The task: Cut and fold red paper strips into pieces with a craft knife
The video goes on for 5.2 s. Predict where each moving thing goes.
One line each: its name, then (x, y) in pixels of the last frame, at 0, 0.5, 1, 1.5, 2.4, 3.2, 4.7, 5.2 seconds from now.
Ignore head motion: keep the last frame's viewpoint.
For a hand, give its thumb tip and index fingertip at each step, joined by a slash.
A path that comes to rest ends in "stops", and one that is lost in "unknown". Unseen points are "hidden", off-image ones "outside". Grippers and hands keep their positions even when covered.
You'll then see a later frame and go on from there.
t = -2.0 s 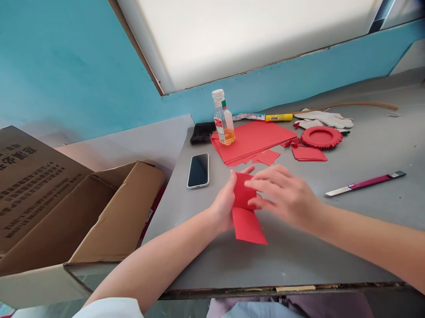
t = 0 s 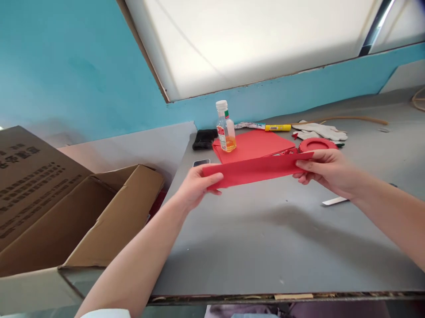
red paper strip: (258, 170) (255, 167) (234, 184) (246, 191) (238, 202) (238, 200) (244, 208) (243, 211)
left hand: (224, 174)/(226, 167) (220, 170)/(227, 170) (255, 174)/(242, 186) (260, 177)/(276, 190) (215, 156)/(258, 165) (221, 159)/(252, 169) (259, 181)/(276, 200) (256, 175)/(273, 194)
right hand: (297, 162)/(291, 163) (289, 169)/(292, 177) (280, 183)/(266, 164) (272, 143)/(266, 149) (245, 185)/(244, 194) (244, 191)/(241, 194) (255, 177)/(257, 194) (248, 174)/(253, 190)

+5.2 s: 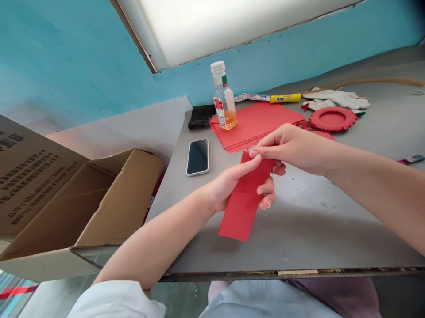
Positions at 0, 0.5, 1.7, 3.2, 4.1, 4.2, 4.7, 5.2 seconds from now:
red paper strip: (246, 194) (245, 202) (247, 170) (250, 167) (252, 162) (251, 162) (246, 158) (259, 146)
left hand: (262, 152)/(282, 174) (268, 175)/(289, 178) (251, 161)/(253, 162) (261, 171)/(266, 168) (267, 171)/(263, 172) (265, 168)/(264, 170) (255, 169)/(257, 164) (251, 162)/(255, 161)
right hand: (252, 151)/(258, 170) (253, 158)/(266, 176) (267, 149)/(261, 156) (265, 144)/(274, 149) (270, 121)/(264, 141) (269, 122)/(263, 141) (249, 161)/(248, 117) (286, 122)/(286, 129)

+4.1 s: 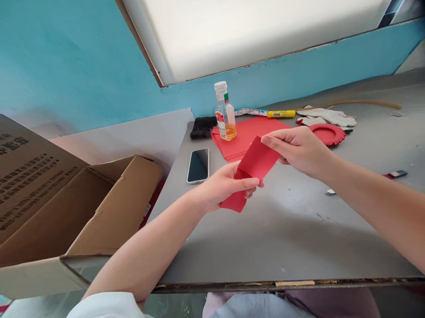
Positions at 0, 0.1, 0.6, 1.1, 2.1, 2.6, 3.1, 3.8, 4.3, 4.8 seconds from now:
red paper strip: (250, 172) (250, 172) (245, 168) (256, 157) (270, 156) (261, 180) (249, 190) (250, 194) stops
left hand: (264, 181)/(261, 181) (262, 178)/(262, 179) (253, 179)/(255, 174) (250, 172)/(253, 171) (243, 164)/(248, 164) (277, 182)/(283, 188) (236, 148)/(266, 164) (230, 148)/(262, 160) stops
right hand: (266, 137)/(261, 153) (266, 137)/(260, 153) (248, 171)/(247, 132) (280, 137)/(280, 143) (308, 147)/(304, 149) (283, 155)/(279, 165) (273, 176)/(265, 185) (261, 184)/(254, 188) (260, 184)/(256, 190) (259, 186)/(258, 193)

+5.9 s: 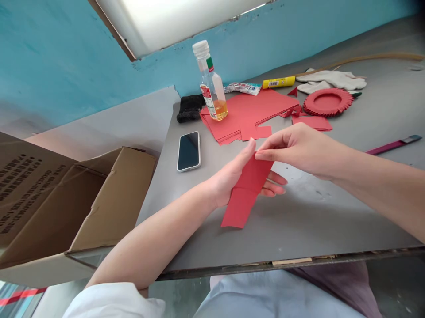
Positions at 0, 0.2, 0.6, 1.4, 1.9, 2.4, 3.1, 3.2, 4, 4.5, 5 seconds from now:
red paper strip: (248, 188) (250, 183) (250, 185) (248, 189) (248, 187) (250, 163) (251, 156) (252, 153) (260, 162) (262, 156) (247, 142)
left hand: (255, 139)/(281, 164) (268, 164)/(283, 172) (272, 171)/(282, 175) (273, 173)/(282, 175) (269, 163)/(280, 171) (264, 161)/(267, 159) (251, 145)/(255, 150) (251, 143)/(256, 150) (246, 148)/(247, 144) (248, 150)/(247, 147) (242, 147)/(244, 146)
right hand: (256, 153)/(257, 160) (260, 147)/(263, 156) (259, 146)/(263, 166) (254, 152)/(259, 165) (253, 151)/(255, 158) (264, 136)/(264, 144) (260, 144)/(255, 143) (257, 147)/(252, 146) (266, 142)/(255, 141) (265, 135)/(252, 133) (262, 148)/(251, 138)

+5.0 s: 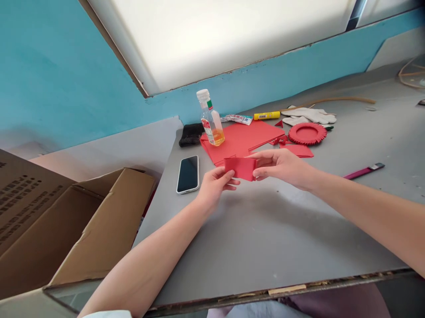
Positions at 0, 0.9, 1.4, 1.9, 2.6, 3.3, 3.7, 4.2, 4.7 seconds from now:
red paper strip: (240, 168) (250, 197) (256, 167) (247, 180) (255, 154) (253, 192) (249, 187) (239, 203) (238, 207)
left hand: (236, 172)/(238, 171) (245, 174)/(264, 183) (235, 192)/(242, 193) (252, 191)/(254, 200) (221, 167)/(223, 160) (247, 211)/(252, 206) (256, 176)/(272, 193) (225, 159)/(252, 176) (222, 158)/(253, 167)
right hand: (253, 174)/(243, 165) (268, 167)/(256, 178) (274, 154)/(268, 156) (263, 176)/(258, 176) (287, 145)/(280, 150) (276, 180)/(267, 186) (271, 154)/(273, 158) (256, 188)/(258, 202) (248, 196)/(248, 206)

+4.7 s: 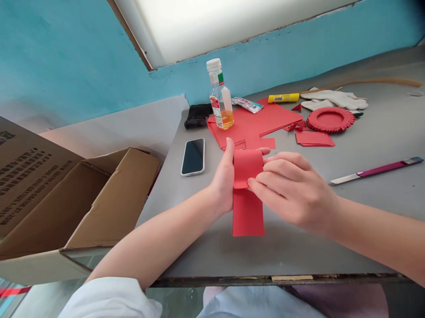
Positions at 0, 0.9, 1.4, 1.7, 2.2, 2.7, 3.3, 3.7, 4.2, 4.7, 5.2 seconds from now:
red paper strip: (248, 193) (247, 194) (247, 197) (250, 197) (250, 193) (258, 188) (259, 176) (260, 173) (259, 175) (259, 171) (258, 171)
left hand: (234, 138)/(267, 151) (237, 140)/(269, 167) (243, 143)/(274, 188) (257, 148)/(280, 194) (257, 148)/(288, 178) (268, 174)/(278, 172) (270, 183)/(273, 173) (270, 180)/(267, 179) (268, 179)/(270, 172) (266, 173)/(270, 175) (265, 175)/(270, 177)
right hand: (260, 182)/(259, 192) (263, 169)/(249, 168) (262, 166)/(251, 167) (265, 172)/(264, 183) (266, 165)/(266, 173) (270, 158)/(271, 163) (270, 149)/(270, 159) (273, 147)/(271, 158) (269, 144)/(268, 156) (271, 142)/(268, 154) (267, 145)/(266, 157)

